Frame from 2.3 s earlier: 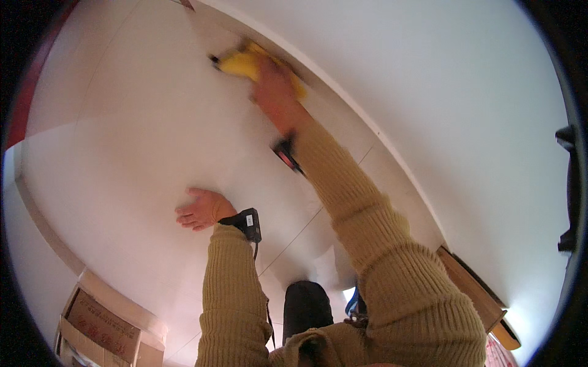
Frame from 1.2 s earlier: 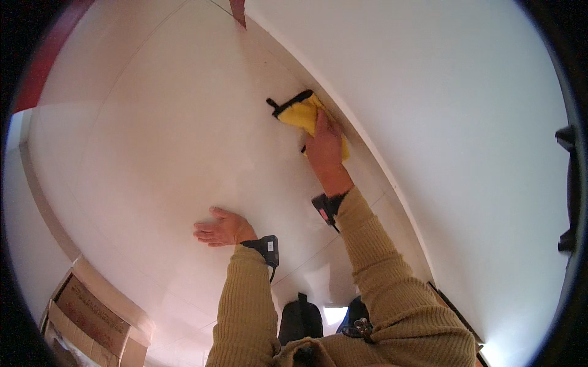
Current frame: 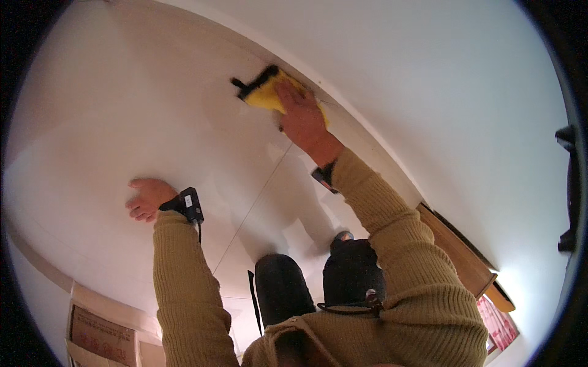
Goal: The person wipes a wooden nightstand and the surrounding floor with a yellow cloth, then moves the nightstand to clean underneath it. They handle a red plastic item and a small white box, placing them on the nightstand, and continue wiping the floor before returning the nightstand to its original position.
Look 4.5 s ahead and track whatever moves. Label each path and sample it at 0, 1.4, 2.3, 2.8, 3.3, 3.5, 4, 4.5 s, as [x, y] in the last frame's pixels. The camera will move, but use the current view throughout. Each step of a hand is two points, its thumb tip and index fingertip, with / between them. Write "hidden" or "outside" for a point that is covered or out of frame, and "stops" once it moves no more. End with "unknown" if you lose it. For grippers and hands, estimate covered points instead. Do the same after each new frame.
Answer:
yellow cloth with black trim: [274, 95] [359, 149] [364, 156] [370, 198] [386, 183] [387, 184] [355, 162] [376, 181]
left hand: [133, 183]/[130, 206] [212, 190]/[165, 179] [191, 191]/[149, 173] [183, 186]/[145, 172] [175, 183]/[137, 170] [176, 187]/[139, 173] [174, 183]/[139, 167] [181, 188]/[142, 172]
right hand: [284, 111]/[278, 86] [359, 154]/[364, 144] [365, 166]/[369, 153] [372, 203]/[383, 192] [393, 180]/[399, 179] [392, 179]/[397, 175] [357, 163]/[364, 148] [380, 178]/[389, 176]

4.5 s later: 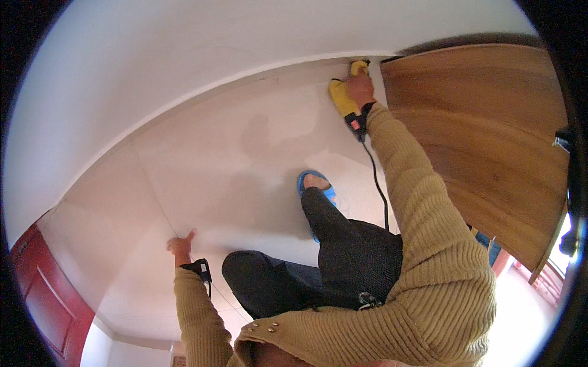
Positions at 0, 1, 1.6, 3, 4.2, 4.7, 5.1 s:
yellow cloth with black trim: [347, 88] [318, 104] [353, 94] [382, 75] [372, 62] [374, 59] [321, 146]
left hand: [197, 232]/[169, 240] [196, 231]/[168, 240] [194, 231]/[168, 240] [194, 234]/[173, 244] [204, 245]/[176, 244] [190, 235]/[171, 242] [187, 226]/[171, 226]
right hand: [347, 82]/[355, 71] [323, 100]/[324, 80] [359, 86]/[366, 70] [385, 63]/[387, 54] [387, 53]/[383, 51] [378, 59]/[380, 54] [319, 130]/[310, 112]

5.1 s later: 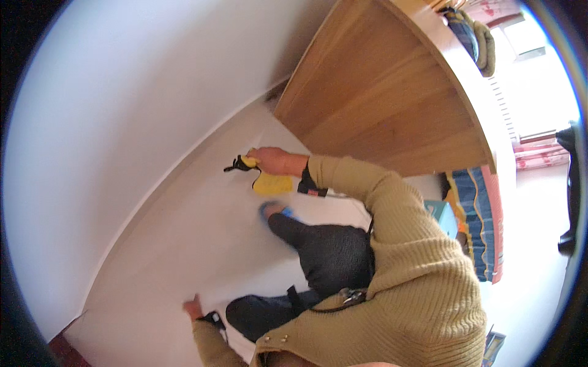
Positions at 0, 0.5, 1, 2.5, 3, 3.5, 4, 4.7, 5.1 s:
yellow cloth with black trim: [265, 176] [211, 176] stops
wooden nightstand: [390, 92] [390, 92] [390, 92] [406, 74] [408, 94] [415, 111] [417, 96] stops
small white plastic bottle: [310, 159] [310, 159] [310, 159] [310, 159] [310, 159] [310, 159] [310, 159] [292, 163] [376, 87]
left hand: [205, 293]/[191, 299] [229, 265]/[216, 264] [236, 111]/[213, 98] [431, 101]/[396, 27] [440, 161]/[438, 104] [229, 204]/[215, 196] [207, 244]/[199, 243] [218, 252]/[211, 249] [215, 242]/[209, 239]
right hand: [258, 167]/[248, 157] [324, 126]/[317, 109] [500, 94]/[493, 91] [496, 124]/[480, 118] [493, 135]/[486, 136] [496, 152]/[490, 156] [350, 171]/[353, 175] [290, 178]/[288, 169] [340, 124]/[346, 120]

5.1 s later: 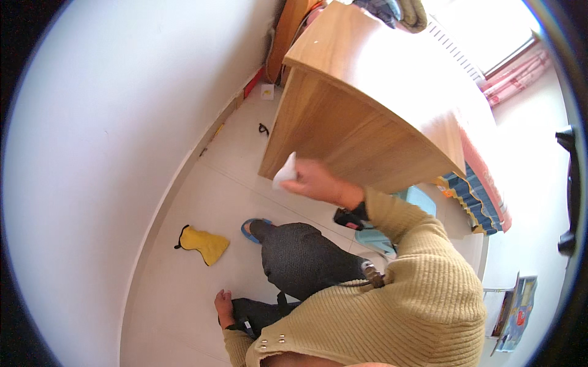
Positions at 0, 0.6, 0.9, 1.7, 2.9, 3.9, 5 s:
small white plastic bottle: [286, 172] [429, 78] [425, 80] hidden hidden hidden hidden
red envelope with gold print: [254, 83] [254, 83] [254, 83] [254, 83] [260, 92] [185, 222] [172, 241]
left hand: [228, 291]/[223, 290] [227, 286]/[220, 283] [223, 283]/[218, 281] [227, 294]/[215, 294] [224, 289]/[202, 303] [205, 251]/[172, 236] [197, 253]/[178, 238]
right hand: [284, 186]/[289, 177] [407, 73]/[416, 79] [405, 76]/[416, 74] [232, 146]/[239, 145] [255, 98]/[259, 100] [187, 199]/[194, 202] [180, 238]/[173, 235]

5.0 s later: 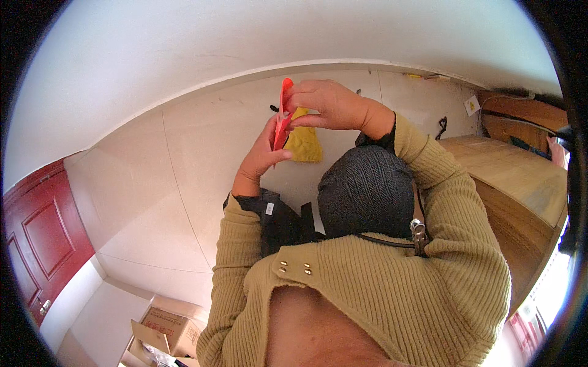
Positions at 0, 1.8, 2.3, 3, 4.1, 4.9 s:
small white plastic bottle: hidden [548, 290] [548, 290] [548, 290] [543, 214] [543, 201]
red envelope with gold print: [283, 115] [480, 16] [549, 241] stops
left hand: [293, 155]/[287, 112] [297, 77]/[304, 49] [290, 115]/[295, 103] [280, 106]/[282, 102] [289, 102]/[289, 107] [289, 102]/[288, 108]
right hand: [297, 125]/[292, 112] [463, 46]/[448, 44] unknown

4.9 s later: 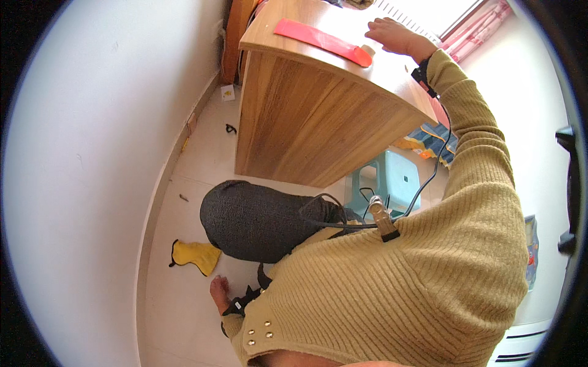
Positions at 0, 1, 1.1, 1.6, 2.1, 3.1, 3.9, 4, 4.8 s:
right hand: [383, 43]/[368, 33] [365, 75]/[355, 58] [336, 95]/[323, 77] [281, 205]/[261, 200] [267, 218]/[249, 219] [258, 188]/[240, 183] [251, 132]/[231, 150] [246, 128]/[224, 147] [405, 40]/[413, 48]

